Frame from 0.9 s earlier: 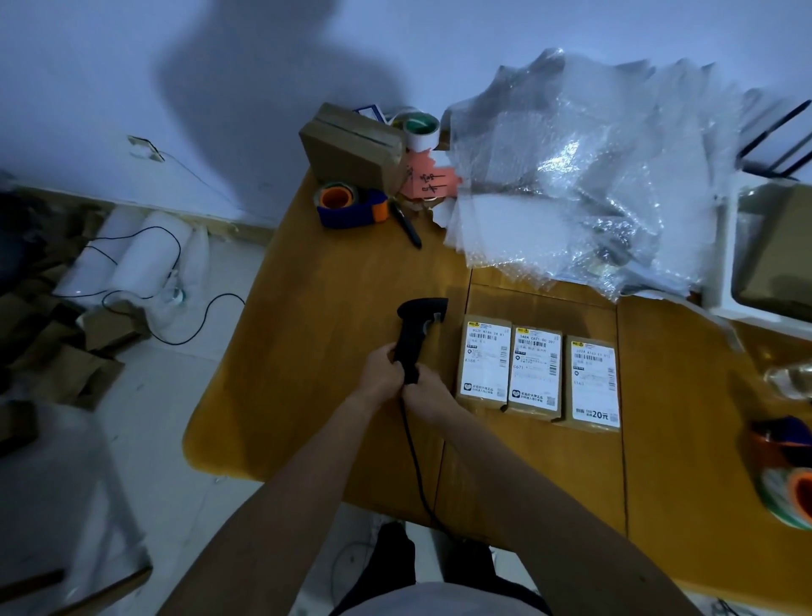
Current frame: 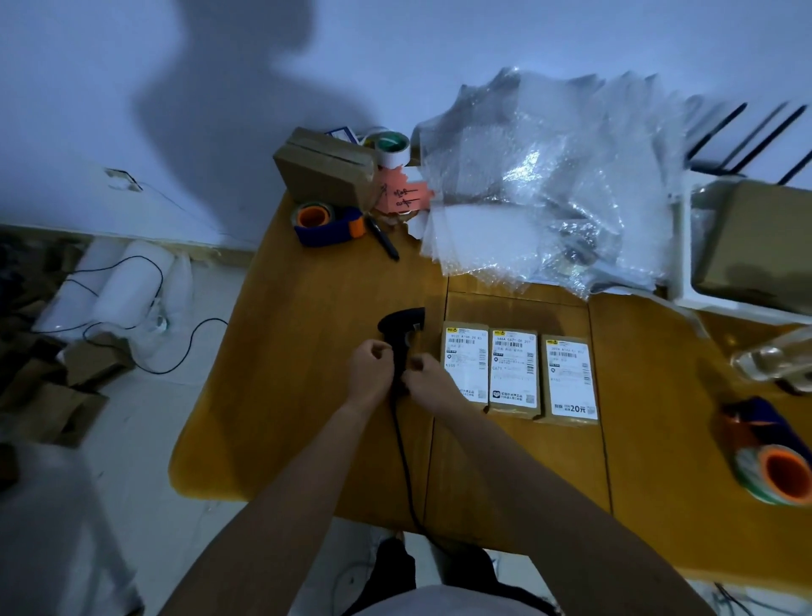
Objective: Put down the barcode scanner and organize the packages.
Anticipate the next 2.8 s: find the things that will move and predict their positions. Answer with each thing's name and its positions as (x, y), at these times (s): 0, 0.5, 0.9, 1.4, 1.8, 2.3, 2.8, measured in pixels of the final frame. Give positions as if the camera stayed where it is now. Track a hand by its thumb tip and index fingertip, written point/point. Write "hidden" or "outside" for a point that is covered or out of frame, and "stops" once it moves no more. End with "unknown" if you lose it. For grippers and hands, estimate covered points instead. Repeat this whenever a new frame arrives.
small labeled cardboard package: (466, 365) (466, 365) (466, 365) (477, 365) (483, 363) (485, 360) (490, 365)
small labeled cardboard package: (514, 370) (514, 370) (514, 370) (524, 370) (531, 369) (532, 366) (538, 369)
small cardboard package with '20' label: (570, 380) (570, 380) (570, 380) (577, 379) (583, 376) (583, 374) (590, 376)
left hand: (388, 347)/(393, 351) (438, 370)/(426, 358) (452, 385)/(433, 368) (462, 384)/(444, 364) (468, 387)/(450, 363) stops
right hand: (409, 373)/(409, 362) (511, 370)/(517, 345) (570, 396)/(599, 379) (575, 396)/(596, 397) (580, 400)/(605, 392) (572, 403)/(597, 389) (589, 394)/(621, 389)

